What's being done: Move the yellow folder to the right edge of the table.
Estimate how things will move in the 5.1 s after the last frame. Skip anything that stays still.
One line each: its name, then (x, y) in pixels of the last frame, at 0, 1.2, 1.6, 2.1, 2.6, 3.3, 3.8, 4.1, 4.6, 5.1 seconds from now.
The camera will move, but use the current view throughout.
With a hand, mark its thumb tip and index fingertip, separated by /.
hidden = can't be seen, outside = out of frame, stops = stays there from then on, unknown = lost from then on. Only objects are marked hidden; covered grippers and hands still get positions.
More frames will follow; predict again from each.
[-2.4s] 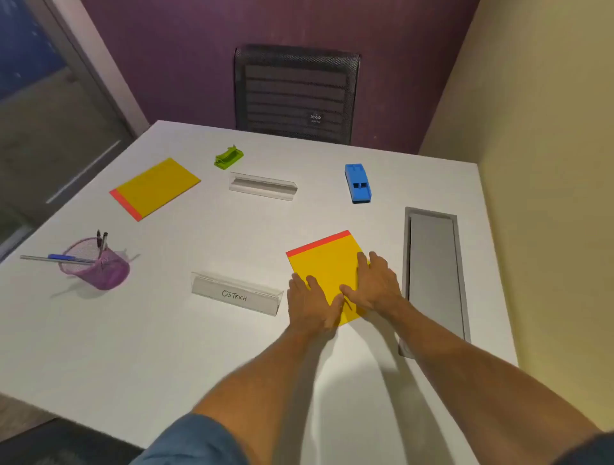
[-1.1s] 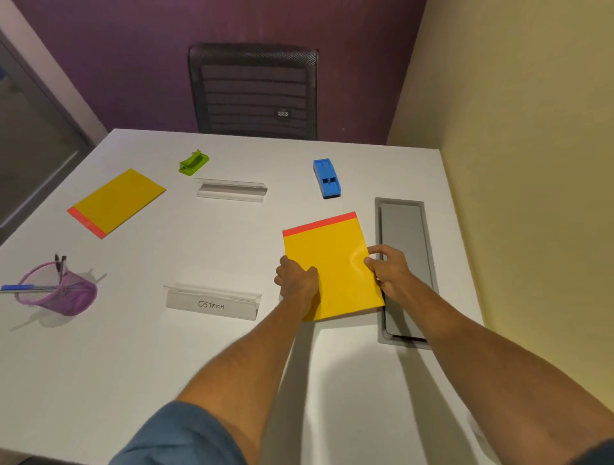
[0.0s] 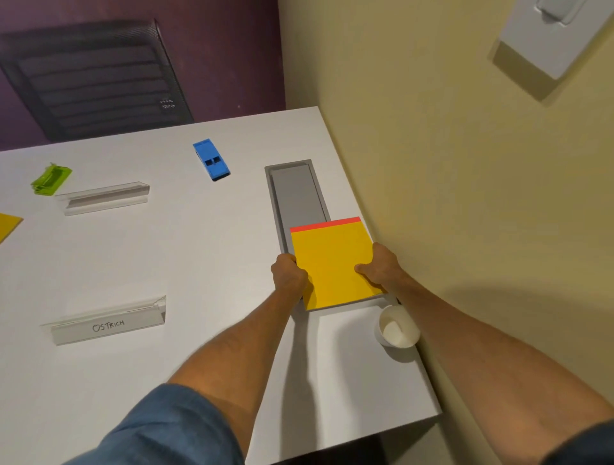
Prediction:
yellow folder with red strip: (7, 225) (7, 225) (7, 225) (7, 225) (7, 225) (7, 225) (7, 225) (7, 225) (19, 246) (15, 256)
left hand: (295, 274)/(296, 266) (332, 281)/(314, 264) (277, 253)/(261, 231) (3, 347)/outside outside outside outside outside outside outside
right hand: (356, 265)/(374, 252) (348, 285)/(357, 250) (290, 248)/(308, 221) (10, 345)/(63, 274) outside outside outside outside outside outside

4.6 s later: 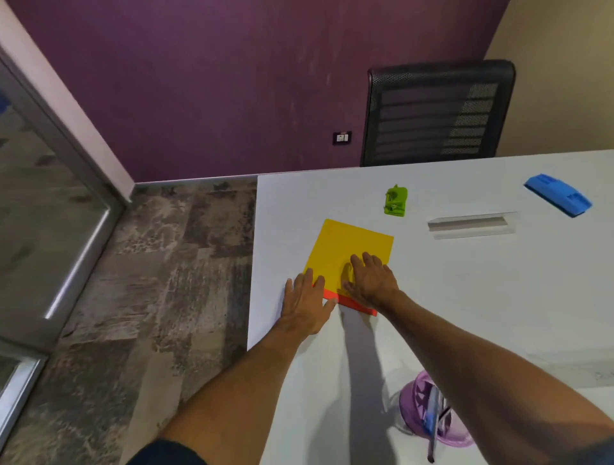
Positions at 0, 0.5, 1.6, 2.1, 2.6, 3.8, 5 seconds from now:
yellow folder with red strip: (348, 264) (346, 271) (336, 280) (334, 285) (339, 288) (593, 338) outside
left hand: (338, 295)/(319, 275) (330, 279)/(309, 264) (324, 283)/(308, 254) (320, 272)/(295, 269) (292, 283)/(284, 288) (600, 441)/(538, 345) unknown
right hand: (342, 281)/(355, 256) (334, 283)/(349, 265) (345, 269)/(363, 252) (341, 281)/(366, 254) (364, 265)/(370, 265) outside unknown

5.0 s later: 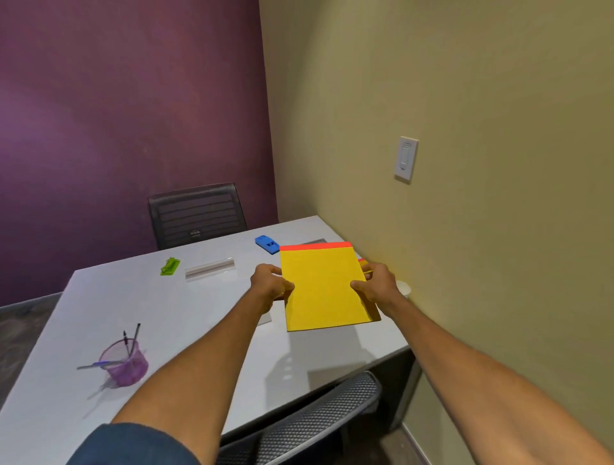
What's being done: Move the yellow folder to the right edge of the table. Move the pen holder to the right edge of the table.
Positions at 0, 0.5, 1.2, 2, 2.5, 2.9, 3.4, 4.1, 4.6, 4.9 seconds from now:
yellow folder with red strip: (325, 285) (345, 274) (349, 272) (354, 295) (356, 295) (356, 295) (356, 288) (356, 279) stops
left hand: (292, 286)/(284, 274) (327, 268)/(318, 259) (335, 264)/(326, 258) (337, 283)/(341, 280) (340, 282)/(343, 279) (341, 282)/(344, 279) (344, 266)/(334, 262) (296, 266)/(275, 256) (203, 343)/(169, 331) (155, 398)/(114, 387)
right hand: (350, 285)/(359, 276) (369, 269)/(378, 259) (367, 257)/(372, 248) (374, 278)/(370, 271) (374, 274)/(369, 271) (371, 279)/(364, 274) (355, 263)/(358, 255) (301, 262)/(295, 248) (210, 330)/(209, 302) (175, 378)/(173, 333)

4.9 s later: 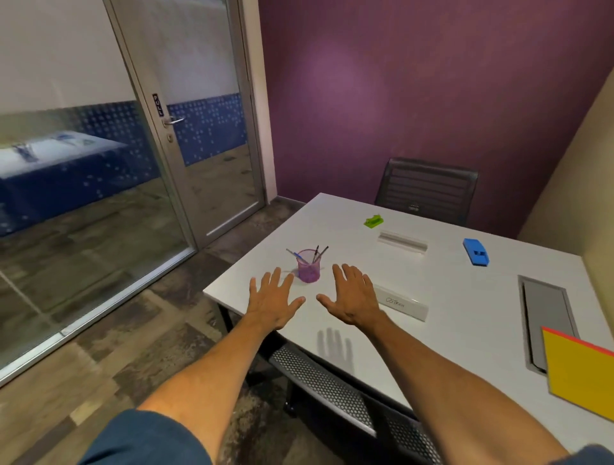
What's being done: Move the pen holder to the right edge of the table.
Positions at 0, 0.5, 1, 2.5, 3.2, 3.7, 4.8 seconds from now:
purple mesh pen holder with pens: (308, 266) (308, 266) (308, 266) (332, 259) (460, 291) (578, 347) (602, 315)
left hand: (302, 294)/(290, 270) (295, 278)/(282, 261) (292, 276)/(282, 263) (315, 278)/(312, 264) (426, 301)/(420, 274) (509, 329)/(498, 297) (538, 324)/(523, 307)
right hand: (318, 293)/(336, 264) (309, 281)/(330, 254) (307, 275)/(329, 256) (315, 262)/(336, 247) (435, 297)/(469, 280) (551, 356)/(596, 338) (581, 316)/outside

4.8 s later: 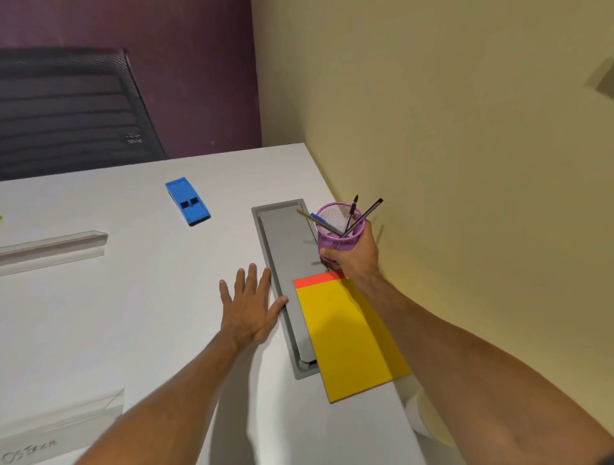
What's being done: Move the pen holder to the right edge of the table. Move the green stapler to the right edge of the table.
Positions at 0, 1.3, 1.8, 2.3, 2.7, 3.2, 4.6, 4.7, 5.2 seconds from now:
purple mesh pen holder with pens: (340, 233) (351, 237) stops
left hand: (285, 295)/(265, 266) (285, 297)/(266, 267) (286, 297)/(266, 269) (286, 311)/(262, 268) outside/(192, 357) unknown
right hand: (322, 252)/(349, 220) (329, 247)/(368, 231) (329, 251)/(369, 232) (333, 273)/(375, 252) (278, 442)/(317, 332) unknown

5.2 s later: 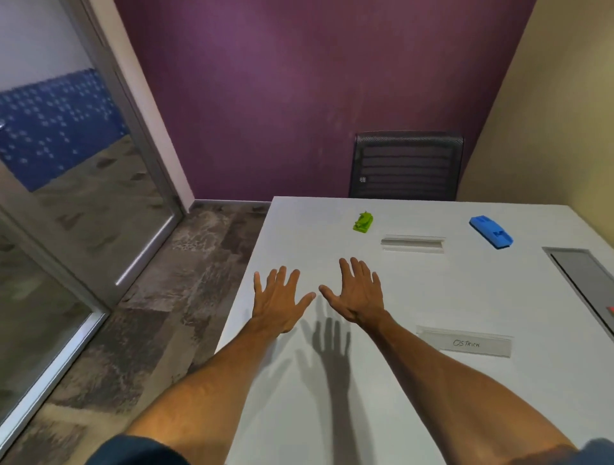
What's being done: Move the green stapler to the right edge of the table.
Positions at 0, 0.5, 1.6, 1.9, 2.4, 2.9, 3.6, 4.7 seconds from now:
green stapler: (363, 221) (363, 221) (364, 219) (363, 219) (358, 217) (362, 224) (497, 291) outside
left hand: (313, 291)/(296, 265) (319, 255)/(314, 240) (318, 257)/(313, 248) (319, 258)/(313, 248) (318, 254)/(314, 244) (329, 247)/(322, 232) (428, 305)/(411, 276) outside
right hand: (323, 283)/(343, 257) (332, 236)/(357, 223) (352, 223)/(370, 213) (356, 224)/(369, 213) (350, 221)/(365, 212) (353, 230)/(372, 212) (483, 309)/(524, 280) outside

